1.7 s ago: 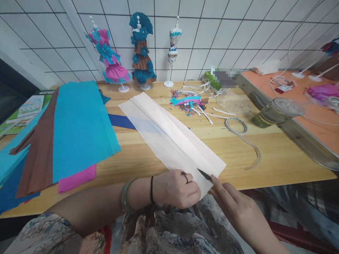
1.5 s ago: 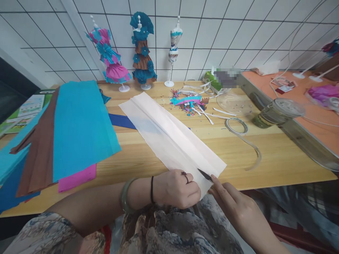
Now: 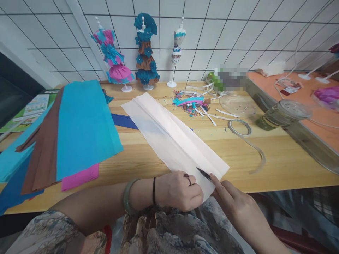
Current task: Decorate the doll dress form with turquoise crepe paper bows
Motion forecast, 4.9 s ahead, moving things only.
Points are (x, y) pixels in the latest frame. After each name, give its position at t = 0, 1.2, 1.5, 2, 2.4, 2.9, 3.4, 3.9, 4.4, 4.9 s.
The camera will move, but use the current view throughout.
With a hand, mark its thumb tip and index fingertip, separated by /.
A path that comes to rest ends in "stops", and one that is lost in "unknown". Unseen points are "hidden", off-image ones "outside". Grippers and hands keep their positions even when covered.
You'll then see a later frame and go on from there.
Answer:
yellow-handled thread snips: (206, 175) (202, 171) (201, 170) (201, 169) (200, 168) (200, 168) (199, 168) (199, 167) (195, 164) (195, 164)
right hand: (220, 195)/(211, 175) (216, 189)/(206, 170) (216, 187)/(205, 169) (217, 187)/(205, 169) (216, 186)/(204, 167) (215, 186)/(204, 167) (215, 185)/(204, 167) (216, 184)/(202, 166) (215, 180)/(199, 162) (214, 180)/(198, 162)

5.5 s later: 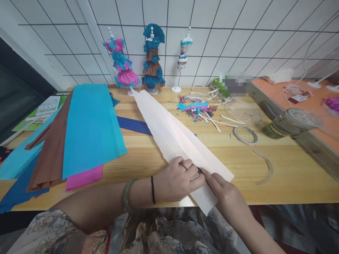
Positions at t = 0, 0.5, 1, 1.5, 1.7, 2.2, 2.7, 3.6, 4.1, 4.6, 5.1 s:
yellow-handled thread snips: (200, 171) (198, 169) (194, 165) (194, 165) (194, 165) (193, 166) (190, 162) (190, 162) (186, 158) stops
left hand: (194, 184)/(199, 177) (181, 173)/(178, 173) (182, 176)/(179, 174) (183, 176)/(180, 172) (183, 176)/(180, 172) stops
right hand: (218, 187)/(200, 168) (219, 185)/(202, 166) (212, 181)/(199, 162) (211, 180)/(198, 163) (211, 180)/(197, 163) (211, 182)/(196, 163) (206, 176)/(192, 158) (206, 177)/(193, 160) (202, 171)/(189, 155) stops

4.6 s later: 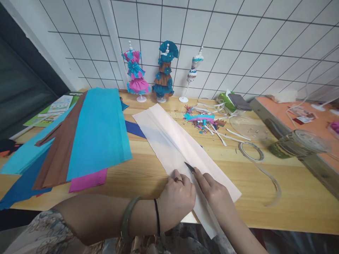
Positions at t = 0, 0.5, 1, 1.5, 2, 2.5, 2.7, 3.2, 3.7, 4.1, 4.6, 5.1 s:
pale pink crepe paper sheet: (183, 156) (183, 157) (182, 156) (182, 156) (181, 156) (182, 156) (182, 156) (186, 161) (186, 165) (188, 165) (181, 161) (179, 152)
yellow-handled thread snips: (192, 170) (192, 171) (190, 167) (189, 166) (189, 166) (190, 167) (195, 169) (202, 178) (209, 183) (226, 173) (206, 158) (205, 148)
left hand: (188, 190)/(186, 185) (189, 191)/(186, 184) (188, 191)/(187, 183) (189, 191)/(187, 184) (190, 191)/(187, 184) (190, 191)/(187, 184) (190, 191)/(187, 185) (194, 201)/(193, 193) (177, 156)/(177, 145) (175, 151)/(176, 140) (145, 134)/(145, 134) (159, 131)/(159, 132)
right hand: (207, 185)/(195, 167) (205, 185)/(195, 168) (198, 179)/(192, 165) (200, 182)/(191, 164) (199, 181)/(191, 163) (199, 180)/(191, 165) (201, 178)/(200, 167) (207, 186)/(201, 174) (213, 190)/(204, 179) (220, 174)/(219, 172) (203, 161)/(203, 162) (204, 149)/(203, 151)

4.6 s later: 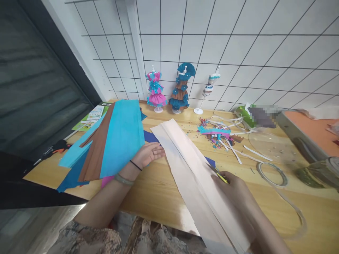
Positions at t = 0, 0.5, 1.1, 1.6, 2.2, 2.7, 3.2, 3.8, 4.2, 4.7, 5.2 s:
pale pink crepe paper sheet: (193, 174) (191, 165) (192, 164) stops
yellow-handled thread snips: (218, 174) (217, 164) (205, 183) (204, 182) (200, 179) (200, 178) (199, 176) (199, 175) (197, 174) (197, 172) (194, 167)
left hand: (160, 145)/(161, 145) (173, 143)/(173, 143) (182, 160)/(185, 158) (183, 163)/(185, 160) (182, 165)/(185, 161) (182, 165)/(186, 160) (182, 165)/(186, 161) stops
right hand: (215, 177)/(215, 178) (216, 165)/(215, 166) (207, 179)/(213, 197) (205, 174)/(200, 189) (200, 170)/(194, 182) (200, 170)/(195, 183) (199, 168)/(193, 179) (198, 168)/(196, 180) (197, 168)/(196, 180) (197, 167)/(195, 179) (194, 162)/(193, 174)

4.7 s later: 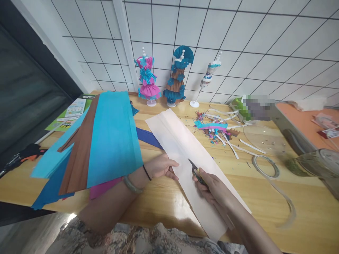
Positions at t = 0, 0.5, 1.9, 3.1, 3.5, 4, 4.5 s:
yellow-handled thread snips: (198, 173) (194, 167) (194, 166) (192, 164) (191, 164) (190, 162) (189, 159)
right hand: (198, 168)/(196, 180) (194, 162)/(193, 175) (193, 161)/(193, 173) (192, 160)/(191, 171) (191, 160)/(191, 170) (190, 158)/(190, 168) (188, 156)/(189, 166)

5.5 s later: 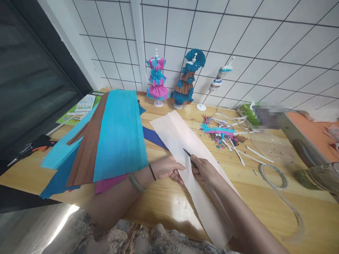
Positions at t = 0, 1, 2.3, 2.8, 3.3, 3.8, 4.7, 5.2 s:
pale pink crepe paper sheet: (191, 164) (190, 163) (189, 162) (188, 162) (187, 162) (188, 162) (197, 164) (208, 164)
yellow-handled thread snips: (191, 158) (189, 154) (187, 151) (186, 150) (184, 149) (185, 150) (246, 190) hidden
left hand: (188, 171)/(192, 167) (187, 171)/(191, 167) (188, 172)/(192, 168) (189, 173)/(194, 168) (190, 174)/(194, 168) (190, 174)/(194, 169) (177, 151)/(181, 154) (185, 157)/(192, 173)
right hand: (191, 156)/(194, 167) (189, 153)/(193, 163) (187, 150)/(189, 160) (186, 149)/(185, 158) (184, 148)/(185, 159) (185, 149)/(189, 161) (238, 193)/(238, 195) unknown

